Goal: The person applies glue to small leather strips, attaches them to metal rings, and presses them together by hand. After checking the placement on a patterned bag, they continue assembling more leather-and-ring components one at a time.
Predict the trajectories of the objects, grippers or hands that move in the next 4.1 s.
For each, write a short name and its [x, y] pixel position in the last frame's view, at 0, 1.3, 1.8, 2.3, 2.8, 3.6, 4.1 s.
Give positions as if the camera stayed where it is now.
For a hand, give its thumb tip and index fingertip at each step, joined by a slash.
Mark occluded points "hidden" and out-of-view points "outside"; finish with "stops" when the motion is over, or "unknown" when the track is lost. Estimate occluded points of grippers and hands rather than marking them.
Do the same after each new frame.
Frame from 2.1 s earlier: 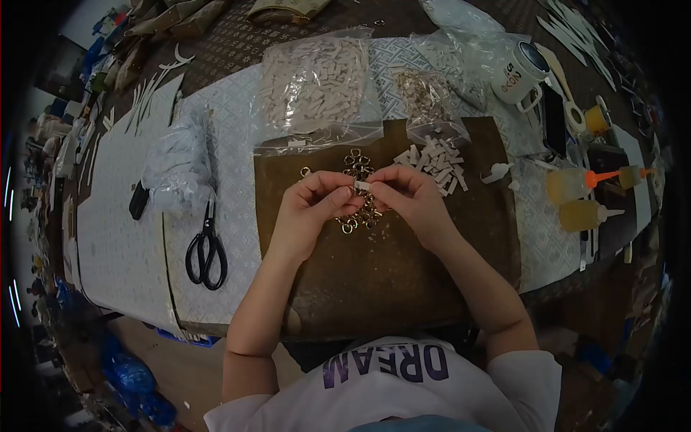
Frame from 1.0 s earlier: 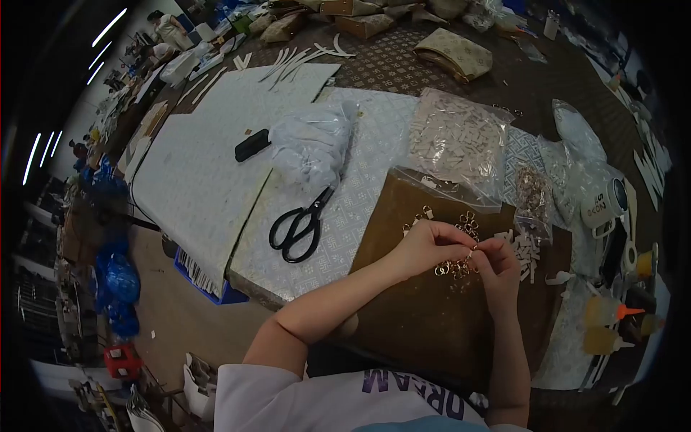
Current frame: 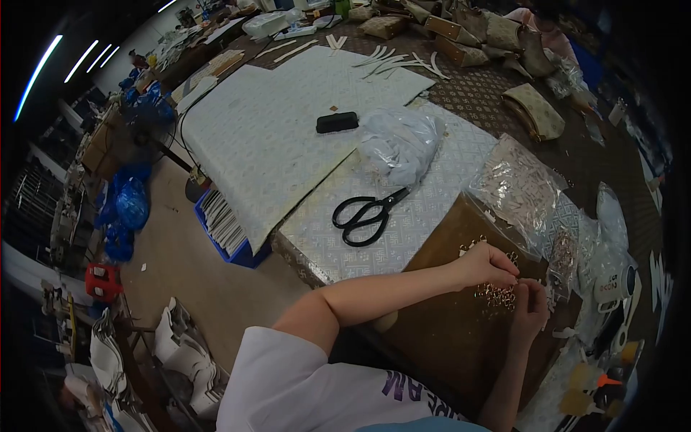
small white glue bottle: [566, 333] [564, 331] [526, 335] [525, 333] [530, 331] [569, 331] [568, 330]
gold metal ring: [516, 280] [519, 300] [517, 311] stops
small beige leather strip: [516, 282] [520, 304] [516, 314] stops
left hand: [511, 281]/[514, 275] [513, 297]/[516, 294] [511, 306]/[515, 303] [511, 308]/[514, 304] [512, 305]/[513, 303] [510, 309]/[512, 305] [511, 309]/[507, 299]
right hand: [523, 286]/[523, 282] [555, 332]/[566, 323] [520, 345]/[537, 329] [520, 342]/[534, 327] [526, 341]/[539, 327] [563, 329]/[572, 326] [563, 327]/[574, 327]

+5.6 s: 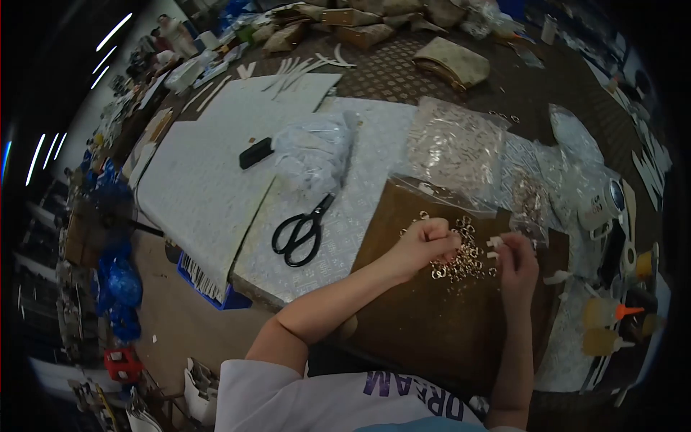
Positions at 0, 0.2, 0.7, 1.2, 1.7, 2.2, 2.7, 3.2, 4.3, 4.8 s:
gold metal ring: [457, 240] [456, 239] [462, 254] [461, 263] [424, 215] stops
small beige leather strip: [459, 241] [457, 240] [460, 252] [461, 265] [427, 219] stops
small beige leather strip: [496, 242] [483, 248] [490, 244] [498, 241] [505, 238] [499, 236] [497, 253] [480, 247] [471, 257] [473, 255]
left hand: [457, 242]/[430, 240] [459, 238]/[432, 239] [466, 248]/[453, 250] [463, 262]/[467, 254] [424, 218]/[426, 213] [466, 265]/[476, 255] [460, 242]/[466, 239] [458, 240]/[465, 233] [463, 258]/[469, 250] [465, 259]/[471, 251]
right hand: [504, 247]/[503, 240] [489, 255]/[491, 244] [473, 264]/[473, 255] [472, 268]/[473, 266] [509, 244]/[506, 234] [509, 242]/[502, 238] [507, 254]/[508, 255] [492, 252]/[488, 245] [474, 264]/[476, 260] [475, 261]/[477, 261]

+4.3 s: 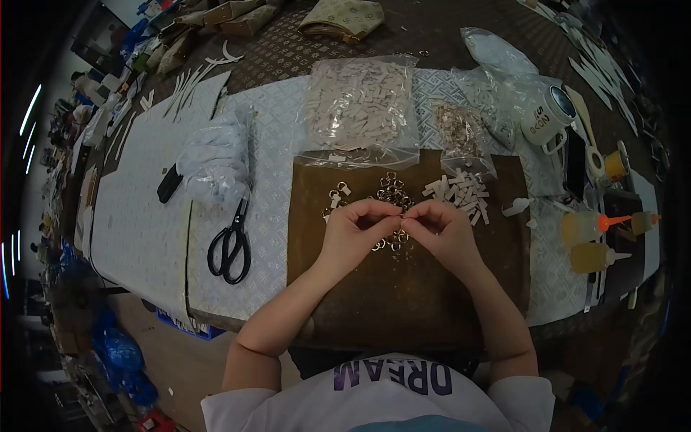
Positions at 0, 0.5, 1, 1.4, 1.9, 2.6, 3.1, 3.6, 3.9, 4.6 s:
small white glue bottle: [517, 206] [517, 206] [517, 206] [520, 205] [467, 259] [451, 257] [456, 252] [460, 257] [450, 259] [448, 256]
small beige leather strip: [402, 218] [403, 216] [407, 224] [412, 238] [417, 241] stops
gold metal ring: [401, 216] [403, 211] [403, 221] [408, 234] [412, 238] stops
left hand: [393, 223]/[397, 211] [394, 224]/[400, 212] [393, 223]/[398, 212] [401, 236]/[407, 226] [405, 239]/[411, 229] stops
right hand: [408, 225]/[410, 220] [408, 222]/[411, 221] [524, 235]/[540, 224] [510, 212]/[527, 193] [456, 270]/[468, 244] [450, 270]/[455, 247] [453, 263]/[458, 241] [454, 269]/[460, 246] [447, 269]/[453, 247] [446, 268]/[453, 243]

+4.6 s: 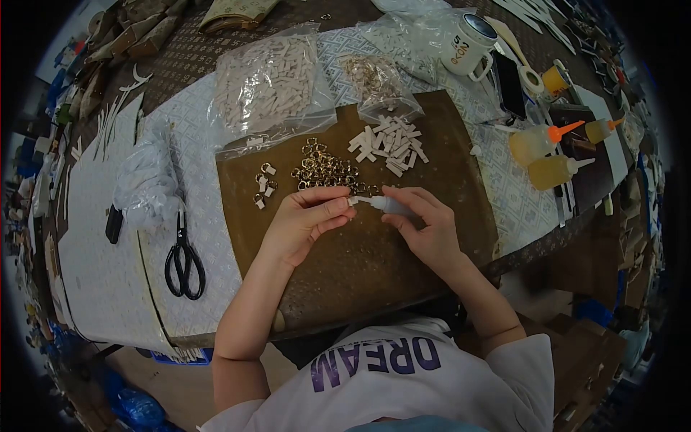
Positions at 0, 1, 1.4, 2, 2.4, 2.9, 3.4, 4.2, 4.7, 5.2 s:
small white glue bottle: [389, 204] [452, 121] [450, 124] stops
small beige leather strip: [352, 201] [352, 203] [353, 204] [349, 205] [343, 202] [295, 169] [312, 175] [314, 180] [309, 175] [323, 175]
gold metal ring: [347, 199] [347, 201] [347, 202] [345, 204] [339, 201] [291, 170] [310, 175] [315, 179] [313, 174] [323, 172]
small beige leather strip: hidden hidden hidden [393, 168] [390, 172] [338, 153] [326, 168] [327, 174] hidden hidden
left hand: [339, 200]/[344, 191] [343, 201]/[345, 194] [343, 202]/[345, 194] [344, 203]/[322, 204] [342, 199]/[309, 208] [288, 169]/[258, 186] [307, 176]/[278, 189] [310, 180]/[278, 197] [306, 174]/[284, 194] [314, 181]/[316, 169]
right hand: [391, 217]/[389, 188] [444, 128]/[452, 113] [437, 130]/[450, 110] [399, 176]/[405, 170] [397, 178]/[403, 173] [345, 156]/[343, 148] [340, 170]/[328, 165] [335, 174]/[323, 167] [330, 182]/[321, 170] [331, 180]/[333, 170]

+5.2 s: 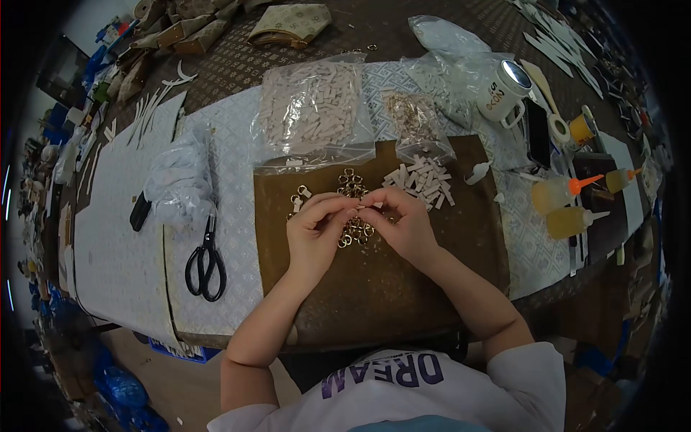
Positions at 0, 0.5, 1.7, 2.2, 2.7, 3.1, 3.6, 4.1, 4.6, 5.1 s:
small white glue bottle: [478, 172] [478, 172] [478, 172] [478, 172] [478, 172] [478, 172] [478, 172] [481, 170] [440, 253] [428, 254]
small beige leather strip: hidden hidden [370, 190] [356, 206] [358, 210] [360, 210] [358, 211] [382, 232] [393, 245] [393, 248]
gold metal ring: hidden hidden [343, 186] [353, 206] [357, 204] [360, 206] [357, 208] [378, 229] [389, 242] [389, 245]
left hand: [350, 212]/[353, 202] [346, 217]/[350, 209] [338, 191]/[340, 181] [341, 206]/[350, 195] [349, 214]/[354, 203] [351, 215]/[355, 203] [352, 213]/[353, 202] [370, 232]/[374, 222] [383, 244]/[386, 234] [384, 244]/[388, 235]
right hand: [365, 213]/[368, 204] [357, 223]/[364, 224] [379, 193]/[373, 189] [371, 203]/[365, 199] [363, 210]/[363, 206] [365, 216]/[368, 213] [388, 193]/[383, 190] [476, 179]/[494, 162] [441, 265]/[445, 240] [433, 265]/[433, 244]

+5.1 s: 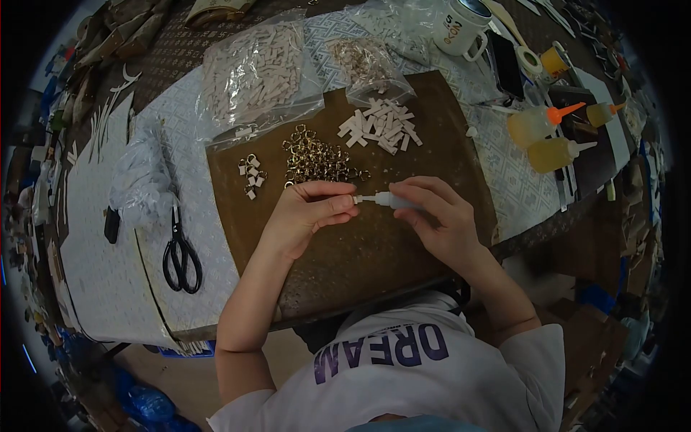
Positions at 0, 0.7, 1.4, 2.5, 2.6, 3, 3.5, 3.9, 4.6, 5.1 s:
small white glue bottle: [396, 200] [407, 185] [454, 118] [445, 129] stops
small beige leather strip: [357, 200] [355, 197] [355, 202] [300, 176] [297, 177] [300, 174] [301, 174] [312, 202] [307, 242] [304, 239]
gold metal ring: [352, 198] [350, 195] [351, 200] [297, 175] [294, 176] [297, 171] [297, 172] [307, 202] [303, 243] [301, 234]
small beige leather strip: hidden hidden hidden hidden hidden hidden [350, 141] [362, 156] [318, 235] hidden
left hand: [345, 197]/[350, 187] [342, 196]/[347, 185] [348, 203]/[347, 193] [296, 171]/[274, 184] [293, 172]/[270, 184] [300, 170]/[273, 182] [301, 171]/[276, 192] [309, 201]/[290, 226] [305, 243]/[296, 260] [297, 247]/[297, 231]
right hand: [404, 212]/[398, 188] [416, 194]/[411, 170] [444, 128]/[452, 107] [354, 146]/[351, 136] [354, 149]/[353, 141] [357, 147]/[361, 142] [365, 154]/[360, 150] [371, 159]/[364, 160] [322, 239]/[323, 229] [312, 245]/[314, 241]

